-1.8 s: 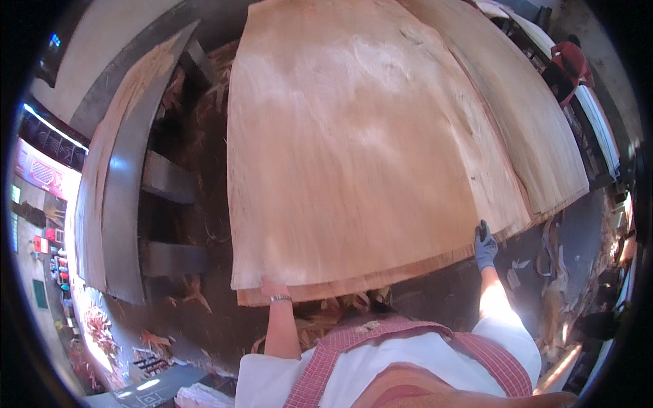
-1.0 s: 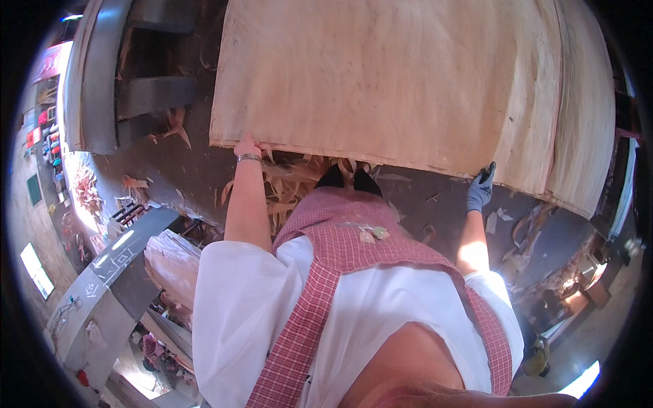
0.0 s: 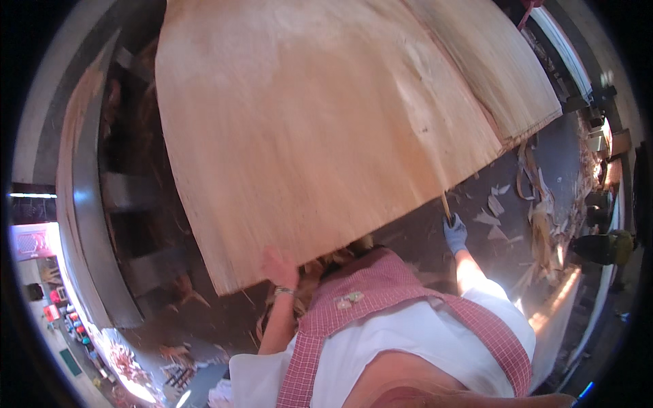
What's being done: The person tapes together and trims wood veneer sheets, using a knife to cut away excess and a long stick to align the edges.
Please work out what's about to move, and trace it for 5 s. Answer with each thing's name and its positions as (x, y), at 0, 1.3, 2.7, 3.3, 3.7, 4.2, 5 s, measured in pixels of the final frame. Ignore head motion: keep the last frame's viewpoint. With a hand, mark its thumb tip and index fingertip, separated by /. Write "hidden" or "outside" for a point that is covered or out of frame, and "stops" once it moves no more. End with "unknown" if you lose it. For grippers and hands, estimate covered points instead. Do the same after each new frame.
large wood veneer sheet: (311, 102) (335, 73) (394, 93) (395, 87) (398, 91) (428, 78) (407, 92)
long bamboo stick: (445, 204) (480, 146) (496, 131) (488, 120) (459, 108) (428, 115) (445, 138)
left hand: (287, 253)/(273, 245) (316, 221)/(308, 213) (484, 146)/(476, 150) (490, 163)/(472, 150) (490, 181)/(471, 177) (452, 155)/(450, 160) (454, 151)/(455, 159)
right hand: (444, 219)/(450, 214) (507, 235)/(511, 241) (514, 283)/(511, 292) (511, 243)/(510, 252) (483, 218)/(482, 222) (496, 148)/(505, 139) (487, 177)/(487, 169)

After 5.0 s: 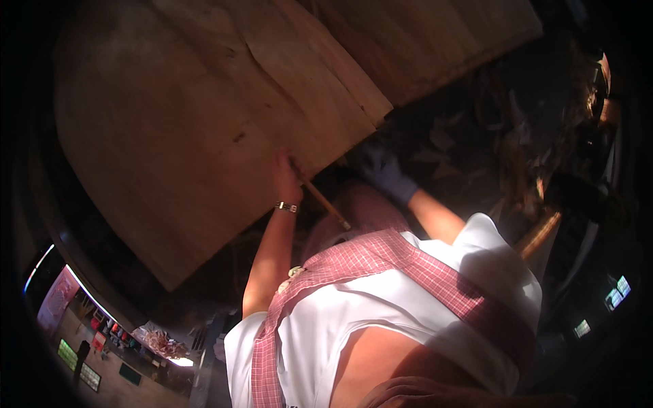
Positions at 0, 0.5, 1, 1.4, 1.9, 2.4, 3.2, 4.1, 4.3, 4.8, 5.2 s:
large wood veneer sheet: (199, 107) (92, 170) stops
long bamboo stick: (270, 138) (235, 99) (97, 178) (104, 225) (91, 291) (100, 305) (89, 288) (101, 315) (101, 314) (104, 304) (107, 302)
torn wood veneer sheet: (86, 299) (86, 299) (86, 299) (86, 299) (86, 299) (86, 299) (86, 299) (86, 299) (86, 299) (98, 306) (99, 301)
ragged veneer scrap: hidden hidden (38, 203) (38, 203) (38, 203) (38, 203) (55, 294) hidden hidden hidden hidden
small knife: hidden hidden hidden hidden (137, 306) (138, 318) (135, 305) (134, 322) (132, 322) (139, 323) hidden
left hand: (284, 152)/(292, 159) (240, 226)/(246, 220) (207, 304)/(208, 298) (180, 317)/(181, 313) (155, 319)/(157, 315) (147, 318)/(148, 315) (150, 325)/(150, 322) (150, 332)/(150, 329) (144, 332)/(144, 329) (134, 327)/(135, 324) (128, 325)/(129, 322)
right hand: (359, 164)/(361, 151) (330, 198)/(326, 187) (159, 200)/(171, 199) (145, 243)/(151, 244) (123, 301)/(126, 301) (127, 314)/(130, 314) (125, 301)/(128, 301) (126, 320)/(128, 318) (123, 319)/(125, 318) (139, 324)/(138, 321) (165, 352)/(164, 351)

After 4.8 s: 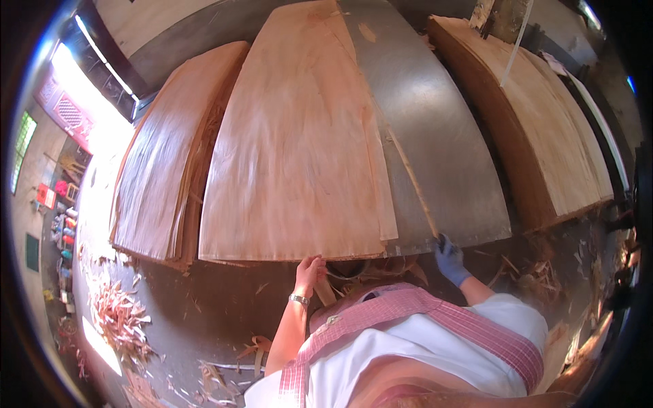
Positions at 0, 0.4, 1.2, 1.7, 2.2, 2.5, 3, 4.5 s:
long bamboo stick: (396, 143) (427, 150) (398, 129) (310, 100) (258, 131) (255, 135) (245, 140) hidden
torn wood veneer sheet: (296, 133) (285, 137) (286, 137) (283, 134) (285, 143) (289, 149) (254, 149) (204, 162)
small knife: (439, 243) hidden hidden (339, 188) (285, 211) (343, 210) (276, 175) (216, 253)
left hand: (318, 259)/(321, 257) (309, 240)/(314, 239) (275, 241)/(281, 241) (265, 232)/(271, 233) (264, 212)/(275, 219) (252, 226)/(255, 234) (236, 253)/(236, 249) (200, 253)/(209, 264)
right hand: (435, 245)/(439, 238) (492, 316)/(499, 307) (465, 281)/(472, 271) (333, 181)/(342, 184) (282, 209)/(293, 206) (345, 209)/(358, 205) (262, 177)/(273, 174) (210, 229)/(219, 228)

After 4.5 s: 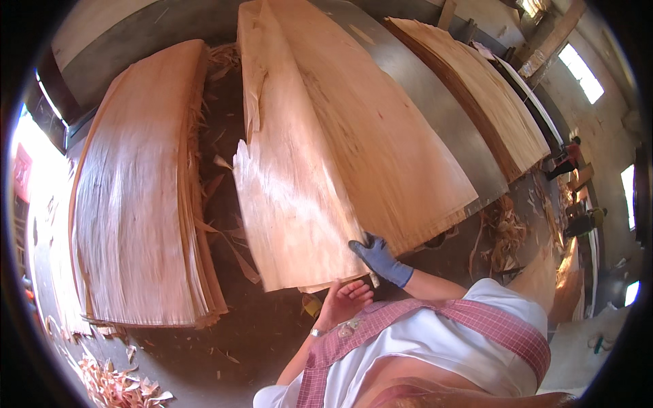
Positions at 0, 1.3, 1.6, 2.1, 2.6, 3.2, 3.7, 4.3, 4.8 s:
torn wood veneer sheet: (291, 163) (380, 128) (380, 131) (371, 143) (372, 141) (372, 142) (380, 142) (398, 137) (406, 137)
small knife: (370, 263) hidden hidden (467, 197) (463, 209) (460, 211) (470, 199) (478, 207) (484, 213)
left hand: (332, 278)/(357, 283) (333, 270)/(332, 261) (357, 263)/(353, 255) (387, 191)/(371, 182) (376, 181)/(370, 186) (358, 221)/(356, 229) (372, 227)/(372, 233) (424, 166)/(422, 168) (416, 202)/(413, 203)
right hand: (351, 241)/(353, 236) (457, 174)/(456, 172) (453, 178)/(451, 173) (463, 184)/(457, 190) (461, 202)/(464, 195) (456, 204)/(460, 195) (462, 199)/(464, 203) (481, 159)/(484, 162) (476, 210)/(479, 215)

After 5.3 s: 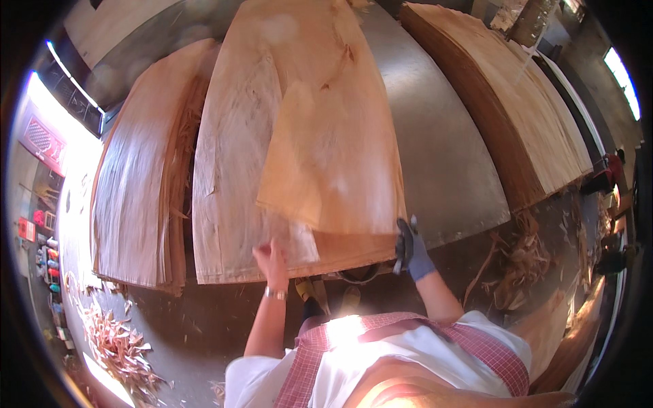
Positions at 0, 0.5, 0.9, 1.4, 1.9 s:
torn wood veneer sheet: (311, 138) (293, 138) (295, 138) (290, 135) (281, 160)
left hand: (275, 238)/(269, 242) (260, 266)/(263, 272) (252, 262)/(258, 267) (238, 253)/(242, 260) (230, 252)/(236, 255)
right hand: (401, 221)/(406, 235) (390, 222)/(395, 235) (407, 233)/(417, 235) (407, 220)/(416, 221) (406, 217)/(417, 217)

